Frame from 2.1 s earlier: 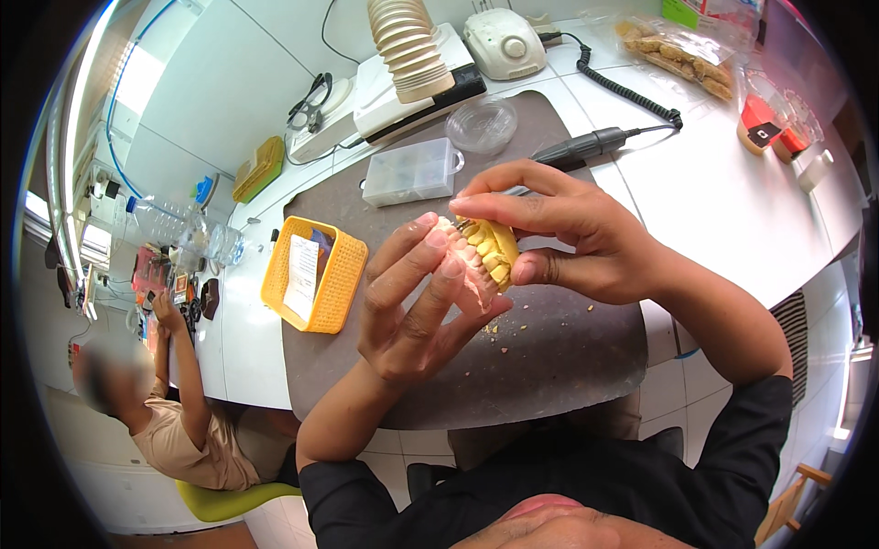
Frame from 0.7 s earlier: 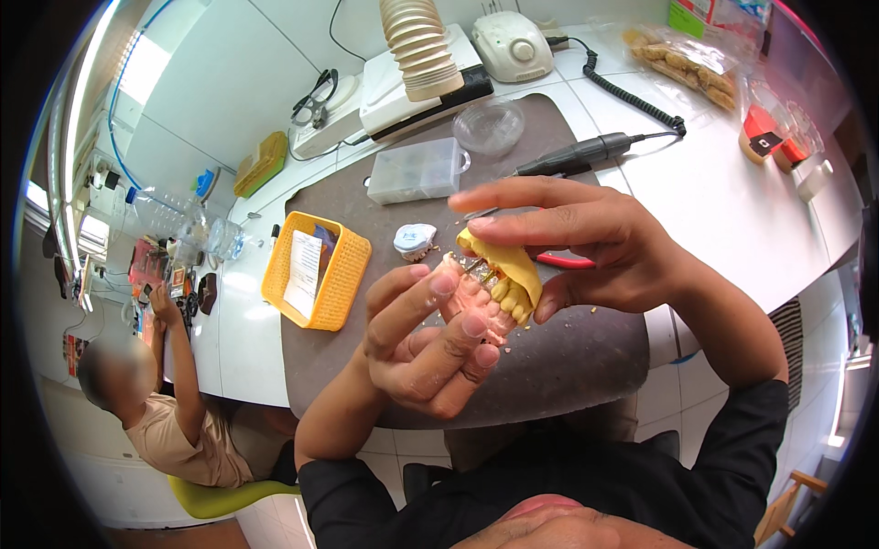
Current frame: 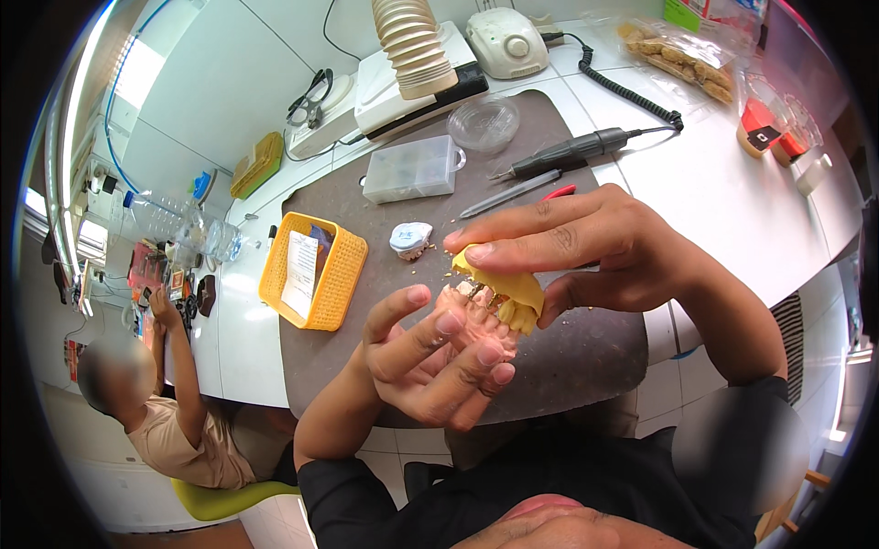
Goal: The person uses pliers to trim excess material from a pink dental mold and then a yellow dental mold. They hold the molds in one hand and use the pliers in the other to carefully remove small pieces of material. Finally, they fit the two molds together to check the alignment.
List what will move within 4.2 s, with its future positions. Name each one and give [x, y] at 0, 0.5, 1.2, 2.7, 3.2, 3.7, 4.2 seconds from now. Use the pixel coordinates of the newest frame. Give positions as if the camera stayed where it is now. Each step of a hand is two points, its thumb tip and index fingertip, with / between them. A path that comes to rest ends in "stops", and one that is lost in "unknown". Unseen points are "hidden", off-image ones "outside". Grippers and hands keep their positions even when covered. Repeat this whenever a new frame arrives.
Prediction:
pink dental mold: [477, 323] [477, 325] [473, 326] [474, 294] [480, 288] stops
yellow dental mold: [504, 287] [508, 296] [506, 298] [503, 253] [508, 252] [512, 253] [504, 252]
left hand: [485, 334]/[501, 375] [497, 351]/[503, 374] [491, 355]/[493, 377] [522, 354]/[449, 252] [511, 338]/[465, 241] [506, 334]/[466, 243] [519, 341]/[461, 254]
right hand: [545, 329]/[470, 269] [550, 334]/[472, 271] [546, 342]/[469, 274] [501, 271]/[506, 246] [494, 239]/[548, 263] [493, 244]/[541, 267] [509, 268]/[490, 236]

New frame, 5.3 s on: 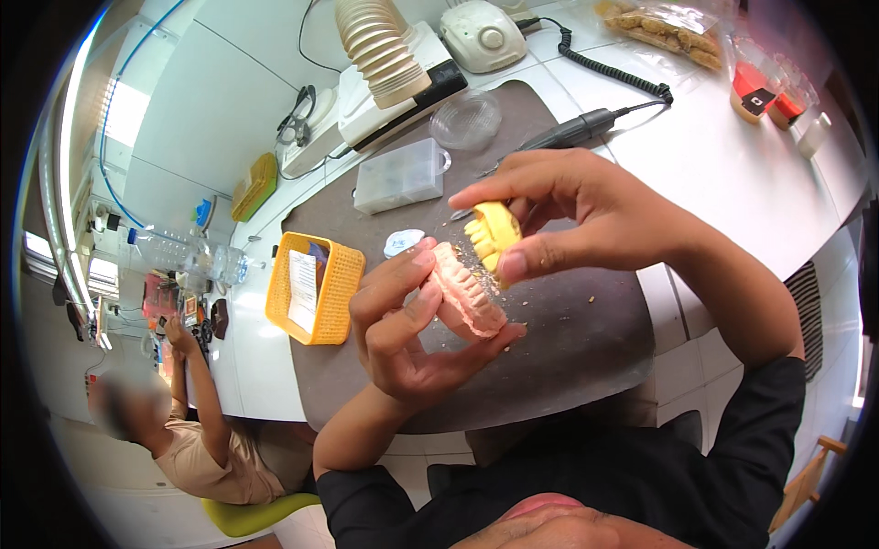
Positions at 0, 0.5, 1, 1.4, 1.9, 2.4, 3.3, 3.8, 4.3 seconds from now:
pink dental mold: [463, 294] [447, 300] [466, 309] [467, 310] [467, 312] [466, 306] [463, 304] [461, 313] [458, 301]
yellow dental mold: [493, 239] [496, 251] [484, 267] [483, 270] [489, 277] [485, 269] [484, 267] [488, 277] [486, 267]
left hand: [515, 333]/[430, 285] [500, 292]/[429, 320] [516, 303]/[458, 332] [513, 294]/[461, 336] [503, 297]/[474, 339] [517, 305]/[456, 329] [506, 300]/[461, 329] [501, 304]/[460, 344] [508, 306]/[451, 324]
right hand: [505, 282]/[460, 208] [521, 304]/[457, 217] [520, 320]/[456, 233] [525, 323]/[443, 233] [534, 327]/[448, 239] [520, 319]/[466, 233] [520, 315]/[451, 228] [527, 333]/[455, 238] [522, 318]/[458, 225]

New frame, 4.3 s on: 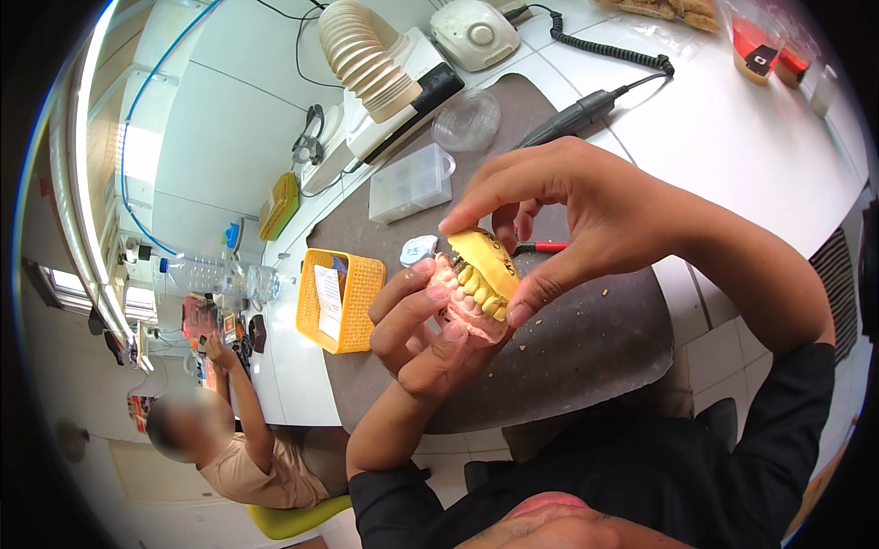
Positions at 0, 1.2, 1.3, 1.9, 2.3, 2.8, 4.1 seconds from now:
pink dental mold: [464, 305] [468, 294] [468, 294] [467, 306] [459, 311] [462, 307] [492, 295]
yellow dental mold: [483, 270] [484, 264] [484, 264] [486, 275] [482, 282] [484, 280] [505, 256]
left hand: [520, 305]/[450, 329] [512, 304]/[461, 317] [511, 303]/[460, 316] [489, 320]/[496, 338] [486, 330]/[491, 346] [486, 322]/[492, 338] [533, 336]/[461, 244]
right hand: [525, 318]/[453, 232] [523, 316]/[443, 227] [523, 315]/[443, 226] [532, 322]/[438, 255] [530, 330]/[433, 252] [532, 331]/[433, 255] [499, 254]/[479, 254]

